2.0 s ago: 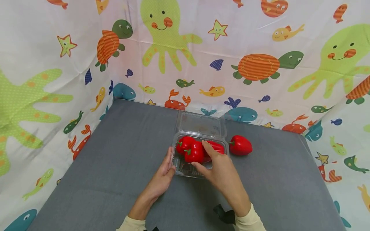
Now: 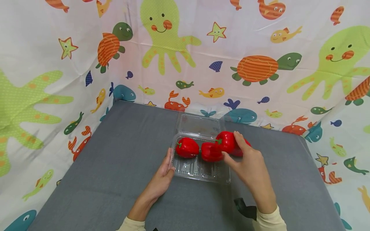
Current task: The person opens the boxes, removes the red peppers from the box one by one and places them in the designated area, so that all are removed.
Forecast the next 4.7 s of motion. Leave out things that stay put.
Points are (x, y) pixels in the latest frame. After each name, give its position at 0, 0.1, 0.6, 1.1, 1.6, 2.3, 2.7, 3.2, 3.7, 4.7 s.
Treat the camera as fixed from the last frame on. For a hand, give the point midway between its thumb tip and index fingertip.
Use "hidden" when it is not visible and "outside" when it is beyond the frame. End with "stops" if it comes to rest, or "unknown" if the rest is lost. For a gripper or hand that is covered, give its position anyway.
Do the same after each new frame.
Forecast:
red bell pepper: (227, 142) (228, 142) (236, 141) (244, 141) (251, 142) (260, 144) (264, 145) (268, 147) (269, 149) (267, 150)
right hand: (230, 143) (231, 143) (239, 143) (247, 143) (253, 144) (261, 144) (266, 146) (268, 147) (269, 149) (266, 150)

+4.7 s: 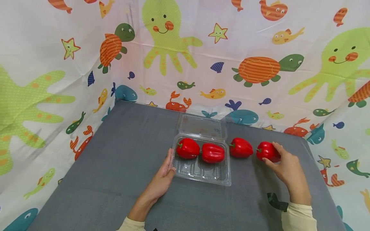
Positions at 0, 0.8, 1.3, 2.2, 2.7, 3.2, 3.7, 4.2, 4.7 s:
right hand: (268, 152) (266, 153) (265, 153) (265, 152) (255, 148) (236, 148) (218, 152) (211, 154) (210, 154)

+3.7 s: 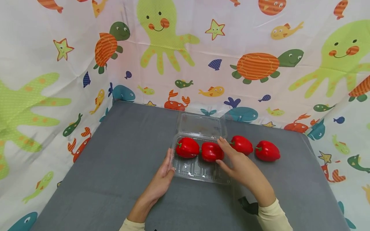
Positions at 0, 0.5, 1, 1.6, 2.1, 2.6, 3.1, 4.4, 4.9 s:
right hand: (217, 151) (211, 153) (210, 153) (209, 152) (210, 151) (210, 151) (210, 152) (213, 151) (216, 151)

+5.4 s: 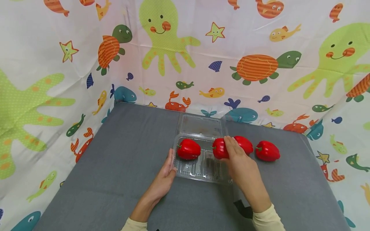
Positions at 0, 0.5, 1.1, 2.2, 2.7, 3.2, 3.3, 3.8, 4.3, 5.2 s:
red bell pepper: (223, 148) (229, 147) (236, 148) (243, 156) (244, 159) (244, 161) (243, 162) (243, 163) (243, 164) (246, 167)
right hand: (224, 150) (229, 150) (236, 151) (243, 157) (245, 160) (244, 162) (243, 163) (243, 164) (244, 165) (241, 163)

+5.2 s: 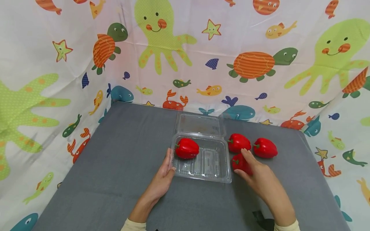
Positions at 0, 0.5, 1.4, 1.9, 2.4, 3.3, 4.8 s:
right hand: (239, 160) (222, 153) (195, 148) (190, 148) (186, 148) stops

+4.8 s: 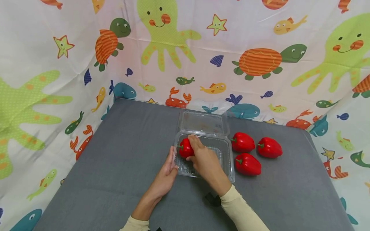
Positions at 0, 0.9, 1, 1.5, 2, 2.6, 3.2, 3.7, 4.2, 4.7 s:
red bell pepper: (190, 148) (193, 146) (194, 146) (197, 146) (204, 146) (214, 146) (222, 147) (229, 147) (235, 147) (243, 145)
right hand: (189, 147) (194, 146) (195, 146) (199, 147) (206, 147) (215, 147) (224, 149) (230, 148) (237, 148) (245, 147)

